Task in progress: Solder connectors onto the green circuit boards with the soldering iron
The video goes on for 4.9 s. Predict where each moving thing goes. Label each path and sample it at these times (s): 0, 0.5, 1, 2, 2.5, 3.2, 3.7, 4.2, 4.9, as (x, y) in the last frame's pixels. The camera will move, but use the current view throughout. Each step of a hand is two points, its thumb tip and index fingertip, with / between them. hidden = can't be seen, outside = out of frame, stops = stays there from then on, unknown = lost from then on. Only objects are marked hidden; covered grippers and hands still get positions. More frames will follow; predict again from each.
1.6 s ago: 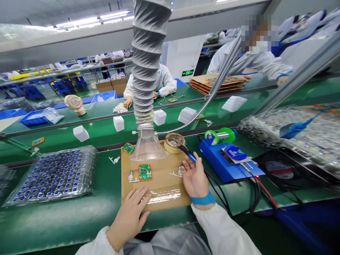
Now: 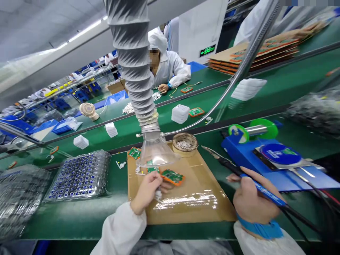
blue soldering iron: (250, 181) (195, 189) (157, 194) (164, 190) (162, 185) (179, 197) (176, 196) (173, 196) (173, 198)
green circuit board with orange rim: (172, 177) (154, 192) (149, 195) (150, 183) (149, 179) (155, 178) stops
small blue connector: hidden hidden hidden (143, 187) (147, 188) (149, 181) stops
left hand: (165, 177)/(161, 183) (150, 188)/(148, 190) (90, 181)/(92, 180) (153, 187)/(153, 189) (155, 186)/(157, 191) (152, 181)/(153, 187) stops

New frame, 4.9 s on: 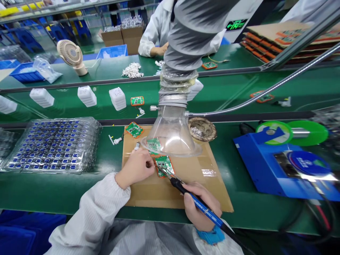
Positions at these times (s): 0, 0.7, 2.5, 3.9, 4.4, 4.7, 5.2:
blue soldering iron: (193, 198) (250, 178) (223, 195) (170, 186) (176, 185) (185, 184) (189, 184)
green circuit board with orange rim: (164, 166) (167, 168) (74, 101) stops
green circuit board with orange rim: (137, 101) (137, 101) (151, 175) (160, 164) (163, 167) stops
small blue connector: hidden hidden hidden (68, 160) (108, 176) (152, 187) (154, 182)
left hand: (151, 165)/(151, 170) (152, 169)/(151, 172) (142, 174)/(135, 172) (66, 163)/(69, 160) (103, 174)/(103, 177) (155, 180)/(149, 180) (169, 185)/(166, 187)
right hand: (184, 191)/(182, 187) (234, 165)/(237, 160) (205, 181)/(210, 175) (161, 183)/(161, 168) (168, 180)/(169, 167) (174, 182)/(177, 169) (170, 178)/(174, 170)

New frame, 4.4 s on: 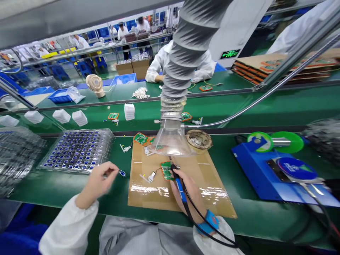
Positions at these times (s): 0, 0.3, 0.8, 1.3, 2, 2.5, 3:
blue soldering iron: (179, 186) (186, 183) (189, 182) (194, 184) (204, 189) (201, 190) (199, 190)
small blue connector: (122, 173) (157, 183) (160, 180) (156, 174) (157, 170) stops
left hand: (118, 170)/(118, 174) (160, 176)/(156, 179) (172, 183)/(170, 185) (166, 173)/(166, 178) (161, 170)/(161, 175) stops
right hand: (172, 181)/(173, 170) (177, 181)/(179, 171) (173, 176)/(176, 170) (179, 175)/(182, 170) (191, 183)/(189, 180) (187, 183)/(187, 181) (186, 183)/(186, 181)

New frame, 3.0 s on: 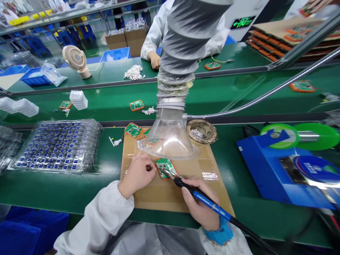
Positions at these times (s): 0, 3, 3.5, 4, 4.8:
blue soldering iron: (198, 195) hidden hidden (161, 193) (184, 192)
green circuit board with orange rim: (166, 168) (64, 101) stops
green circuit board with orange rim: (137, 106) (116, 132) (136, 152) (156, 173) (165, 168)
left hand: (154, 168)/(154, 174) (109, 122)/(109, 126) (135, 170)/(136, 169) (70, 167)/(72, 168) (141, 181)/(142, 176)

